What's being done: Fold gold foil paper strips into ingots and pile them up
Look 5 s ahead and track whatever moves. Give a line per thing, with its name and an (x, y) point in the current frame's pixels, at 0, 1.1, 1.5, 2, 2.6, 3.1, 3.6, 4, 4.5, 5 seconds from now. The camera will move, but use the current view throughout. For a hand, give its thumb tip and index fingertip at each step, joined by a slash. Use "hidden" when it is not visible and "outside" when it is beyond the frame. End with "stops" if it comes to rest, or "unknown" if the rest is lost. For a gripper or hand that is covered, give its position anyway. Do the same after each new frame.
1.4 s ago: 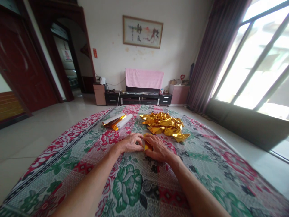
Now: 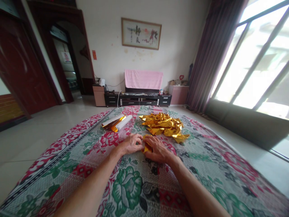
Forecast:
right hand: (147, 153)/(143, 141) (146, 152)/(143, 142) (145, 151)/(143, 141) (146, 151)/(143, 141) (145, 152)/(142, 142) (145, 152)/(142, 142) (145, 152)/(142, 142) (145, 152)/(142, 142) (145, 152)/(144, 148) (144, 149)/(145, 149)

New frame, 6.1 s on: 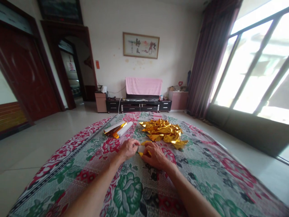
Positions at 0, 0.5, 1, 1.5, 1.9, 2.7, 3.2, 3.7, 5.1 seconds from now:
left hand: (136, 146)/(140, 146) (136, 149)/(138, 147) (140, 152)/(137, 155) (140, 151)/(138, 153) (139, 150)/(139, 153) (139, 153)/(140, 152) (139, 153)/(140, 152) (139, 154)/(140, 152) (137, 152)/(140, 153)
right hand: (144, 157)/(145, 155) (147, 154)/(145, 158) (149, 156)/(147, 154) (148, 155)/(148, 152) (147, 152)/(151, 152) (144, 159)/(141, 160) (141, 158)/(139, 158) (142, 157)/(139, 159) (145, 154)/(144, 156)

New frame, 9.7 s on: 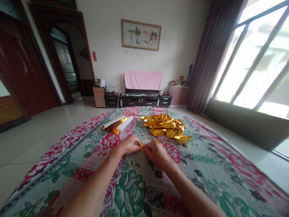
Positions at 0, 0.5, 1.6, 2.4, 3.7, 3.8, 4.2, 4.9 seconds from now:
gold foil paper sheet with white backing: (143, 145) (145, 145) (144, 146) (145, 146) (149, 148) (149, 149) (148, 148) (149, 145)
right hand: (146, 148)/(144, 152) (147, 150)/(143, 149) (148, 149)/(144, 147) (148, 147)/(145, 147) (160, 145)/(153, 143) (159, 148)/(151, 148) (157, 158)/(151, 157) (162, 149)/(158, 146)

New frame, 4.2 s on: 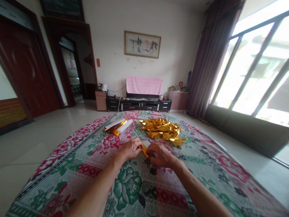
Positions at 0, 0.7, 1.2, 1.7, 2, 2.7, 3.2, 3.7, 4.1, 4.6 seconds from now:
left hand: (141, 149)/(143, 149) (143, 149)/(142, 147) (145, 150)/(142, 148) (141, 153)/(143, 151) (143, 151)/(143, 150) (144, 145)/(144, 146) (126, 137)/(127, 136) (143, 153)/(145, 155) stops
right hand: (153, 157)/(148, 156) (158, 150)/(154, 147) (151, 152)/(148, 152) (150, 154)/(146, 155) (150, 155)/(147, 155) (149, 154)/(148, 156) (148, 154)/(147, 155) (151, 155)/(148, 155) (153, 151)/(148, 152) (151, 150)/(147, 151)

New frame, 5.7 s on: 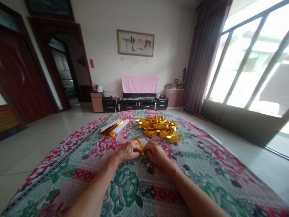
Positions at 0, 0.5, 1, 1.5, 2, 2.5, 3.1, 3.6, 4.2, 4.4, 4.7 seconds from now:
left hand: (140, 153)/(142, 155) (141, 147)/(143, 148) (141, 146)/(142, 147) (142, 146)/(142, 146) (142, 146)/(142, 147) (143, 146)/(142, 148) (140, 147)/(144, 148) stops
right hand: (148, 151)/(143, 154) (149, 150)/(143, 145) stops

